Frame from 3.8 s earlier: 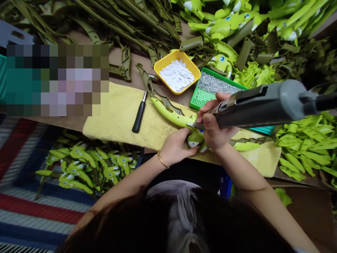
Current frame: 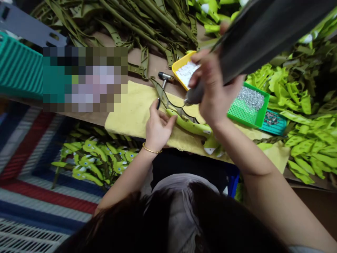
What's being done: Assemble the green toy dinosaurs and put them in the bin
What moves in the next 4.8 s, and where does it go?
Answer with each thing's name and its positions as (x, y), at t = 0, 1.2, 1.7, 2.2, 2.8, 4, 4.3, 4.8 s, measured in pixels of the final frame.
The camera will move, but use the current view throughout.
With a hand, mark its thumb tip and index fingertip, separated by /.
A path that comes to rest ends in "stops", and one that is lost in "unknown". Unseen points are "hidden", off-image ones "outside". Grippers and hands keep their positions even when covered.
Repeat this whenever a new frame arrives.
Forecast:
assembled green dinosaur toy: (210, 137) (128, 187) (97, 148) (106, 123) (133, 125) (147, 114) (148, 114) (139, 121)
left hand: (180, 116)/(165, 101) (115, 210)/(112, 179) (36, 202)/(117, 153) (84, 142)/(131, 147) unknown
right hand: (201, 55)/(205, 41) outside (189, 80)/(194, 80) (146, 131)/(144, 130) (143, 143)/(147, 139) (163, 126)/(176, 97) (167, 128)/(177, 98) (163, 138)/(169, 116)

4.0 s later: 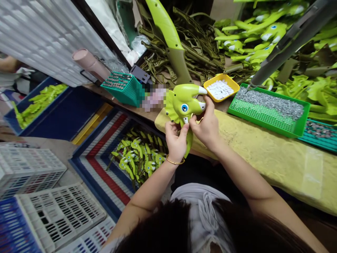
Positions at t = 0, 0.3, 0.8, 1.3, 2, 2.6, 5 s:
assembled green dinosaur toy: (183, 104) (184, 104) (178, 106) (151, 122) (151, 161) (162, 147) hidden
small black-handled hammer: hidden hidden hidden (191, 104) (196, 117) (188, 130) hidden
left hand: (188, 124)/(179, 125) (189, 124)/(179, 124) (181, 127)/(173, 125) (159, 137)/(147, 131) (147, 168)/(141, 165) (158, 155)/(147, 156) unknown
right hand: (192, 116)/(202, 94) (194, 118)/(204, 97) (191, 119)/(196, 106) (182, 117)/(184, 111) (202, 129)/(202, 118) (199, 143)/(194, 132) (276, 152)/(285, 148)

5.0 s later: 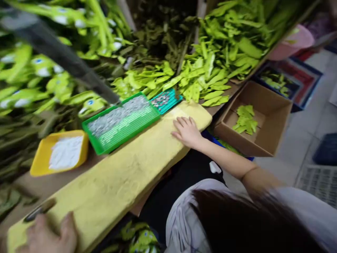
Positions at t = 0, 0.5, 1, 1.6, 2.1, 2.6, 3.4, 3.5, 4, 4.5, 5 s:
hollow green dinosaur shell half: hidden (243, 120) (213, 125) (156, 134) (152, 135) (154, 134) (154, 135) (155, 135) (152, 141) (157, 144) (156, 142)
right hand: (165, 135)/(166, 125) (238, 117)/(242, 118) unknown

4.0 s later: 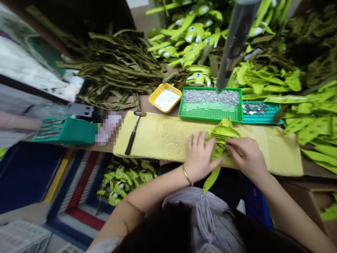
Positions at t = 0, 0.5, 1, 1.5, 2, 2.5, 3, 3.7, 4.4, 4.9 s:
long olive plastic bow limb: hidden hidden hidden (155, 127) (160, 129) (182, 139) (178, 141) (182, 140) (179, 139) (186, 143)
left hand: (220, 152)/(214, 135) (165, 103)/(169, 99) (129, 67)/(133, 71) (148, 120)/(153, 127) (186, 132)/(186, 121) (205, 147)/(210, 138) (210, 148)/(213, 138) (193, 151)/(196, 144) (180, 137)/(172, 136) (216, 156)/(216, 154)
right hand: (228, 146)/(226, 142) (223, 146)/(222, 142) (223, 145)/(224, 142) (223, 145)/(222, 143) (225, 145)/(223, 143) (222, 155)/(220, 150) (221, 144)/(218, 138) (199, 100)/(197, 100) (212, 146)/(209, 140) (218, 149)/(213, 142)

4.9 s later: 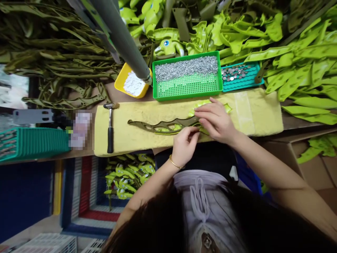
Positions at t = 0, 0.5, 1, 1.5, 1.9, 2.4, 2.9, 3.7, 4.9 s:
hollow green dinosaur shell half: (203, 114) (211, 115) (205, 114) (204, 114) (208, 115) (211, 118) (211, 117) (207, 117) (205, 113)
long olive plastic bow limb: (166, 126) (164, 126) (162, 126) (163, 126) (163, 126) (163, 127) (162, 127) (161, 125) (159, 125)
left hand: (199, 133)/(199, 131) (200, 127)/(200, 122) (200, 130)/(199, 122) (200, 130)/(200, 125) (201, 134)/(204, 127) (206, 133)/(203, 128) (208, 124)/(201, 128) (207, 124)/(201, 127) (201, 126)/(199, 126)
right hand: (199, 125)/(193, 119) (205, 127)/(203, 126) (205, 126)/(203, 126) (204, 125)/(203, 125) (216, 134)/(215, 129) (217, 126)/(214, 123) (212, 132)/(211, 130) (213, 133)/(210, 131) (219, 111)/(220, 109)

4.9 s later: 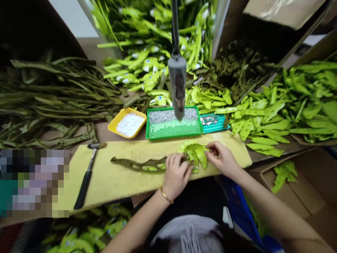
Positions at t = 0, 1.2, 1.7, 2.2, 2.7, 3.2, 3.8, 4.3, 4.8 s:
long olive plastic bow limb: (150, 166) (150, 160) (150, 160) (150, 160) (150, 160) (150, 160) (146, 158) (149, 150) (134, 173)
green dinosaur shell half with blue eye: hidden hidden hidden (212, 163) (205, 145) (191, 151) (190, 151) (195, 150) (206, 149)
left hand: (191, 165)/(190, 165) (181, 163)/(186, 161) (183, 163)/(187, 160) (205, 170)/(200, 154) (172, 183)/(165, 173) (162, 177)/(159, 173) (161, 162)/(159, 163) (157, 167)/(142, 157) (167, 165)/(169, 155)
right hand: (204, 151)/(205, 150) (190, 63)/(194, 62) unknown

